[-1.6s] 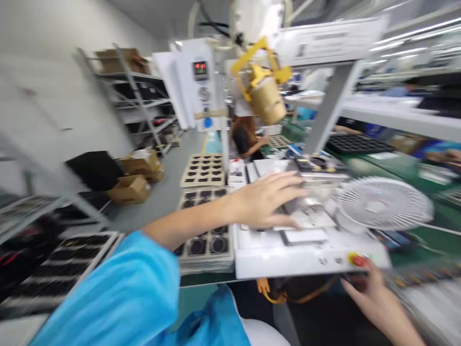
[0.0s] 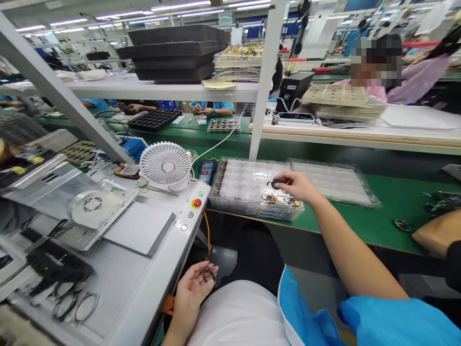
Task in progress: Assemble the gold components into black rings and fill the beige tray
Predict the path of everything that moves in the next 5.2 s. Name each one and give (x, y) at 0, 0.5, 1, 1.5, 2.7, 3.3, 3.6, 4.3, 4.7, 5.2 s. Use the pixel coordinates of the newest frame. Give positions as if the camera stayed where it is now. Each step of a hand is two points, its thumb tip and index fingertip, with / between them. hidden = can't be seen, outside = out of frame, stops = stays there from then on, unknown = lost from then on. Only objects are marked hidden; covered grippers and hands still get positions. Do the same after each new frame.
black ring: (208, 276) (203, 293) (175, 313) (170, 313) (194, 291) (183, 288) (185, 290) (185, 286) (161, 281) (171, 282)
black disc with gold flex circuit: (277, 183) (194, 255) (185, 274) (161, 270) (196, 261) (184, 285) (187, 288) (185, 287) (161, 281) (171, 282)
left hand: (212, 278)/(208, 263) (213, 315)/(197, 260) (166, 336)/(184, 271) (176, 331)/(162, 273) (206, 309)/(189, 271) (194, 305)/(175, 277) (195, 306)/(177, 277) (196, 300)/(177, 279) (168, 290)/(157, 275) (188, 289)/(157, 269)
right hand: (273, 185)/(272, 183) (196, 251)/(201, 247) (189, 270)/(191, 276) (170, 216)/(177, 210) (190, 259)/(200, 257) (180, 294)/(193, 272) (180, 293)/(191, 271) (173, 293)/(198, 280) (155, 237)/(174, 232) (163, 272)/(181, 264)

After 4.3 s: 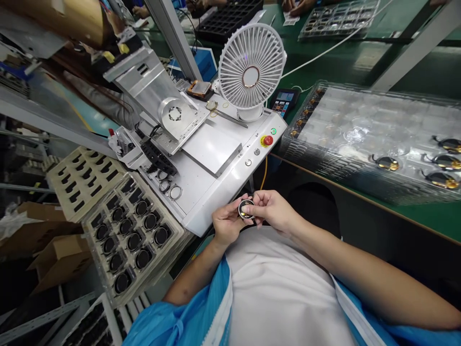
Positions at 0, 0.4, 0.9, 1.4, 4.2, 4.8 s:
black ring: (246, 210) (225, 197) (235, 201) (238, 201) hidden hidden
black ring: (121, 44) (121, 44) (121, 44) (121, 44) (121, 44) (99, 26)
black ring: hidden hidden hidden hidden (127, 200) (107, 119)
black disc with gold flex circuit: (246, 210) (225, 197) (235, 201) (238, 201) hidden hidden
left hand: (254, 224)/(239, 201) (231, 206)/(222, 191) (246, 212)/(222, 186) (248, 211)/(229, 187) (109, 217)/(110, 223) (51, 137)/(64, 133)
right hand: (239, 211)/(257, 210) (223, 159)/(239, 161) (232, 191)/(245, 191) (234, 203)/(245, 203) unknown

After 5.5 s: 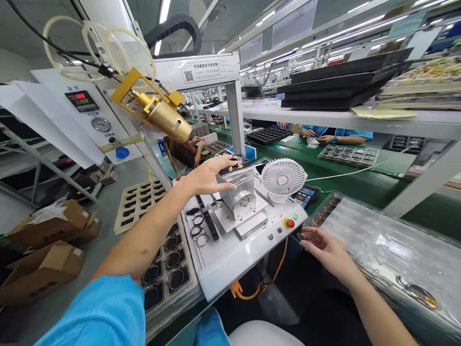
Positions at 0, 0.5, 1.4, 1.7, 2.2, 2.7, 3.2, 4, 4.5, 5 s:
black ring: (300, 236) (297, 237) (283, 288) (282, 291) (284, 297) (274, 300) (266, 292) (271, 304) (282, 309) (271, 283)
black ring: (234, 162) (219, 153) stops
black disc with gold flex circuit: (420, 295) (420, 295) (414, 279) (420, 283) (304, 276) (278, 260) (270, 260) (268, 260) (283, 263) (285, 270)
left hand: (236, 188)/(238, 164) (229, 279)/(241, 239) (289, 301)/(285, 279) (287, 306)/(282, 285) (280, 308)/(293, 279) (271, 312)/(271, 259) (266, 301)/(270, 265) (283, 331)/(267, 266) outside/(281, 287) (277, 307)/(272, 271)
right hand: (300, 239)/(301, 229) (291, 241)/(293, 218) (379, 274)/(377, 265) (418, 289)/(417, 283) (303, 279)/(294, 279) (284, 267)/(278, 264) (278, 267)/(279, 273) (270, 259)/(269, 259) (282, 263)/(282, 266) (280, 271)/(286, 278)

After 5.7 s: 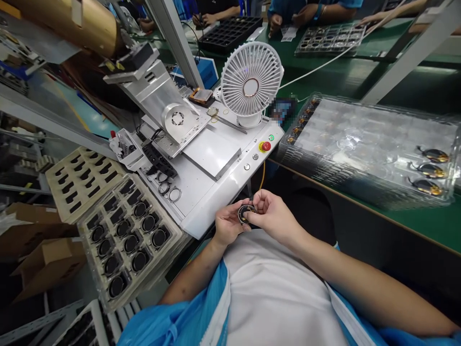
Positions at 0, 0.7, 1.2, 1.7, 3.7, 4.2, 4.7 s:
black ring: (246, 213) (246, 214) (241, 212) (236, 207) hidden (115, 247) hidden
black disc with gold flex circuit: (247, 212) (246, 214) (241, 212) (236, 207) hidden (115, 247) hidden
left hand: (251, 229)/(239, 203) (252, 229)/(239, 203) (247, 222)/(235, 201) (243, 220)/(231, 196) (260, 237)/(261, 227) (133, 240)/(125, 241) (113, 222)/(108, 223)
right hand: (244, 214)/(256, 207) (241, 212)/(256, 205) (235, 210)/(248, 211) (230, 141)/(243, 148) unknown

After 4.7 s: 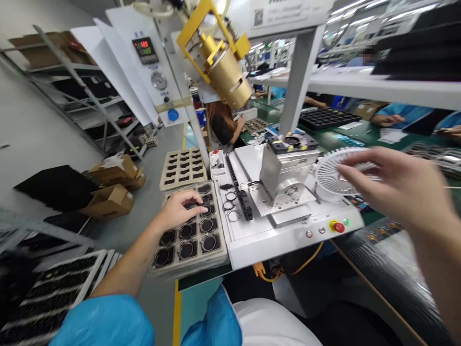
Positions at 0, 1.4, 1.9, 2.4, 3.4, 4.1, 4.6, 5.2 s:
black ring: (292, 141) (350, 234) (335, 232) (320, 276) (309, 285) (306, 293) (302, 281) (284, 272)
black ring: (194, 204) (275, 139) (266, 127) stops
black disc with gold flex circuit: outside outside outside outside outside (320, 282) (315, 268) (295, 253)
left hand: (206, 208)/(200, 206) (306, 170)/(291, 138) unknown
right hand: (334, 165)/(335, 165) (339, 240)/(344, 220) (326, 239)/(340, 213) (318, 294)/(324, 256) outside (328, 287)/(319, 276) (321, 272)/(315, 274) (306, 206)/(316, 209)

